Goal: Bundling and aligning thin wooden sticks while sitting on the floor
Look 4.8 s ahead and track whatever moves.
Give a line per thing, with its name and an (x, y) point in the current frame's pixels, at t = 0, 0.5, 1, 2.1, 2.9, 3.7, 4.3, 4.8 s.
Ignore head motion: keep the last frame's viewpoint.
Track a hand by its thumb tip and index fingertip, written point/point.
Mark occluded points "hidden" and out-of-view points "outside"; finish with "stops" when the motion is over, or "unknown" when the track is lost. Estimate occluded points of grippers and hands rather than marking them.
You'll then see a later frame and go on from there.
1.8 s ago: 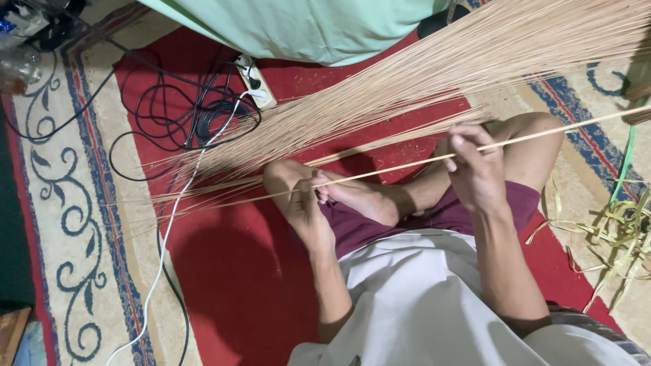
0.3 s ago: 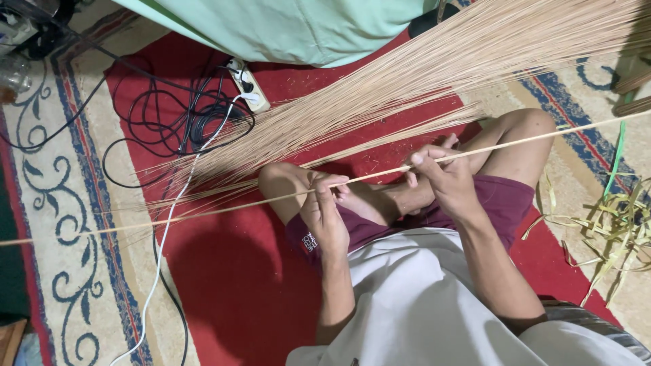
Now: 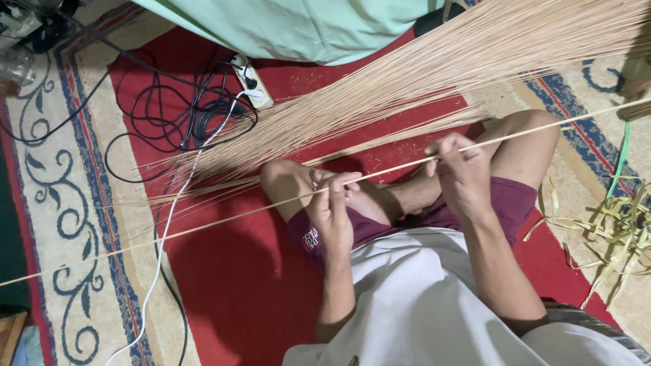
thin wooden stick: (361, 178) (357, 184) (352, 181) (334, 186) (308, 193) (276, 202) (273, 208) (260, 211)
left hand: (340, 180)/(358, 174) (362, 179)/(376, 166) (352, 176)/(369, 169) (341, 177)/(361, 175) (333, 180)/(355, 179) (320, 185)/(342, 184) (339, 186)/(357, 186) (337, 184)/(363, 182)
right hand: (443, 142)/(434, 152) (374, 174)/(374, 179) (392, 171)/(383, 167) (417, 159)/(401, 159) (421, 154)/(403, 160) (419, 176)/(405, 164) (424, 166)/(412, 166) (412, 174)/(400, 177)

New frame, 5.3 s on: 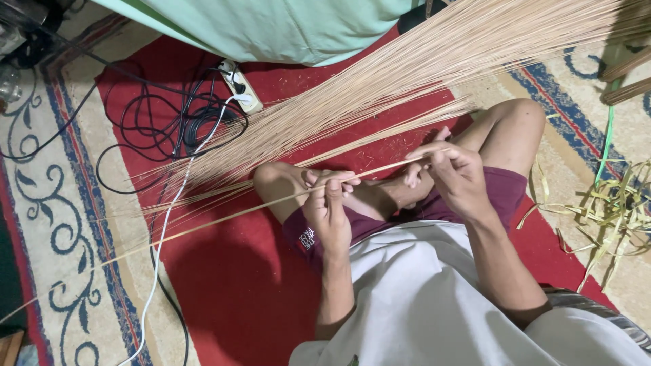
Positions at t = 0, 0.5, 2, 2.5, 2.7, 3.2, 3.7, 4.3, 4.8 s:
thin wooden stick: (229, 217) (224, 210) (224, 201) (221, 205) (219, 203) (220, 200) (218, 203) (215, 203) (208, 219)
left hand: (335, 176)/(352, 175) (337, 179)/(358, 177) (324, 178)/(346, 177) (323, 178)/(343, 176) (321, 178)/(343, 175) (325, 174)/(346, 173) (322, 175)/(343, 175) (322, 175)/(342, 173) (317, 179)/(335, 176)
right hand: (426, 155)/(411, 167) (411, 170)/(393, 168) (388, 174)/(383, 184) (393, 167)/(386, 182) (392, 171)/(383, 174) (391, 181)/(389, 177) (399, 164)/(388, 176) (389, 177)/(389, 174) (434, 137)/(428, 141)

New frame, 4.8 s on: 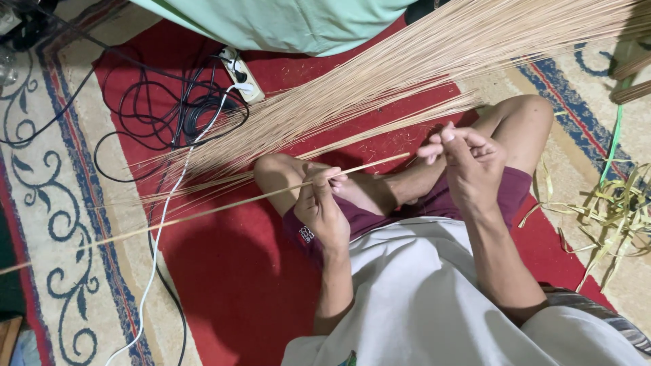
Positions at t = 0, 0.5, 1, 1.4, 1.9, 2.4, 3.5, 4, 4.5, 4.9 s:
thin wooden stick: (209, 211) (217, 200) (224, 212) (228, 221) (232, 212) (232, 213) (237, 232) (236, 220) (225, 214) (224, 199)
left hand: (320, 173)/(339, 171) (334, 173)/(354, 171) (342, 170)/(357, 167) (353, 170)/(362, 167) (354, 171)/(364, 168) (356, 171)/(367, 170) (351, 172)/(358, 169) (356, 171)/(366, 169) (333, 171)/(347, 170) (328, 164)/(342, 163)
right hand: (441, 133)/(435, 136) (438, 140)/(431, 172) (422, 145)/(417, 174) (422, 146)/(409, 171) (379, 178)/(379, 172) (387, 166)/(380, 179) (391, 182)/(400, 207) (391, 155)/(387, 164) (381, 173)/(369, 170) (389, 171)/(387, 150)

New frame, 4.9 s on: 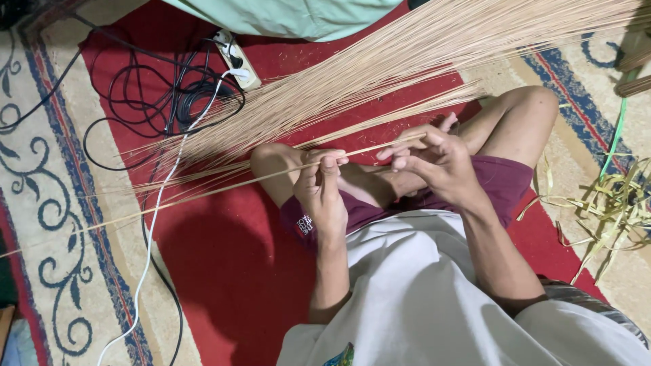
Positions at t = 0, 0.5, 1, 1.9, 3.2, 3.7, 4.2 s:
thin wooden stick: (219, 190) (212, 151) (290, 139) hidden hidden hidden hidden
thin wooden stick: hidden hidden hidden hidden (407, 79) (383, 96) (400, 99)
left hand: (328, 155)/(343, 154) (340, 128)/(354, 130) (217, 137)/(233, 137) (226, 149)/(230, 159) (311, 127)/(332, 125) (290, 149)/(308, 139) (285, 160)/(308, 148)
right hand: (391, 163)/(389, 141) (397, 125)/(395, 126) (475, 77)/(480, 75) (419, 73)/(417, 88) (395, 76)/(393, 81) (364, 99)/(359, 105) (347, 125)/(343, 138)

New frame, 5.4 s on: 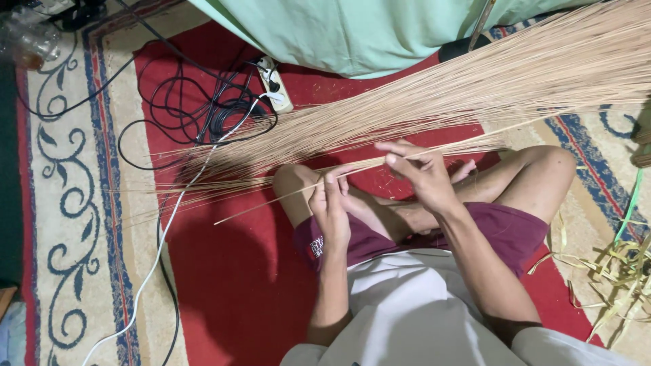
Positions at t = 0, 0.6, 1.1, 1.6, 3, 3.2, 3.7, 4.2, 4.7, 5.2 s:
thin wooden stick: (437, 148) (433, 162) (389, 177) (369, 184) (363, 186) (358, 184) (358, 188) (342, 177) (326, 187) (311, 197)
left hand: (329, 174)/(353, 167) (323, 175)/(343, 169) (337, 176)/(361, 176) (358, 181)/(382, 185) (360, 181)/(384, 179) (356, 179)/(382, 177) (373, 178)/(400, 181) (345, 172)/(371, 175) (364, 173)/(387, 173) (368, 181)/(393, 182)
right hand: (387, 158)/(377, 143) (406, 163)/(395, 152) (407, 173)/(401, 164) (406, 177)/(401, 165) (422, 173)/(413, 159) (424, 167)/(416, 155) (431, 168)/(419, 163) (475, 156)/(444, 148) (453, 158)/(442, 156) (450, 161)/(438, 168)

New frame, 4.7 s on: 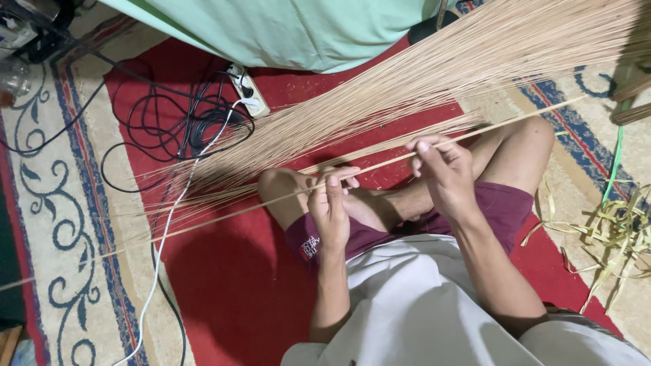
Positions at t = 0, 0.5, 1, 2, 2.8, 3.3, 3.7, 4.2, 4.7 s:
thin wooden stick: (300, 191) (285, 204) (279, 197) (241, 210) (224, 211) (215, 194) (269, 172) (303, 174) hidden
left hand: (333, 173)/(358, 169) (337, 181)/(364, 178) (322, 185)/(340, 179) (339, 186)/(356, 182) (328, 184)/(341, 178) (363, 166)/(370, 159) (233, 164)/(248, 158) (256, 183)/(250, 190) (242, 178)/(240, 184)
right hand: (424, 145)/(413, 145) (420, 150)/(409, 158) (427, 161)/(398, 165) (417, 161)/(405, 174) (433, 158)/(416, 165) (401, 163)/(404, 170) (481, 100)/(493, 101) (475, 115)/(495, 111) (428, 91)/(436, 105)

